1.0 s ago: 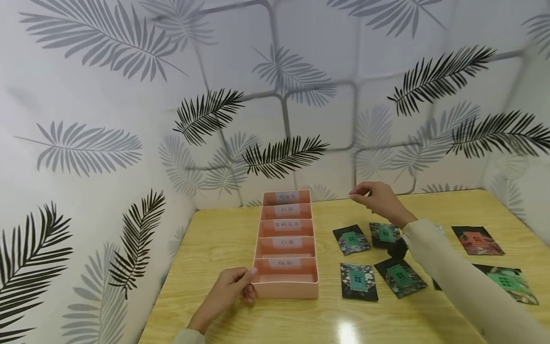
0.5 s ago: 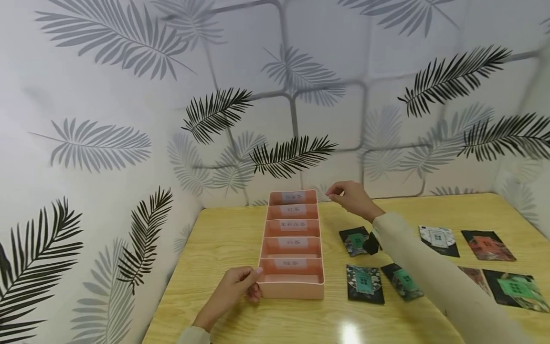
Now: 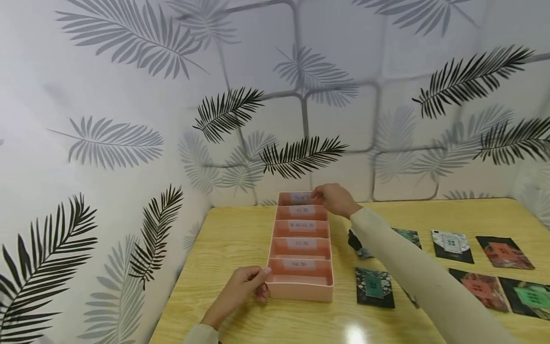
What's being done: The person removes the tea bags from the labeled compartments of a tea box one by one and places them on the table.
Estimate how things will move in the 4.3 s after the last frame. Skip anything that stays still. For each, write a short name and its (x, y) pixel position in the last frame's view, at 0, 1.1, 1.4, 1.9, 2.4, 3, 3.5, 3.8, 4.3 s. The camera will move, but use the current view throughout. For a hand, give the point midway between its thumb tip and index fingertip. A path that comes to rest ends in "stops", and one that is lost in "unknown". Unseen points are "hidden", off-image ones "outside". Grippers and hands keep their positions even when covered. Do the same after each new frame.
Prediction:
green and black tea bag: hidden hidden hidden (292, 202) (292, 195) (302, 183) (321, 186) (332, 191) (353, 202)
right hand: (313, 197) (297, 202) (297, 204) (295, 196) (298, 187) (311, 180) (330, 179) (341, 182) (361, 190)

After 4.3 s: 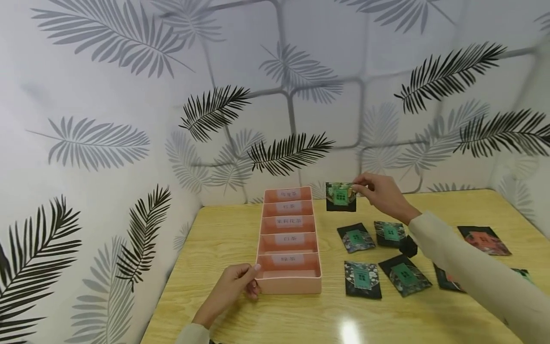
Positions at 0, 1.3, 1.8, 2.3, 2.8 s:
green and black tea bag: (340, 197) (407, 228) (441, 252) (458, 280) hidden
right hand: (348, 185) (414, 213) (445, 232) (456, 254) unknown

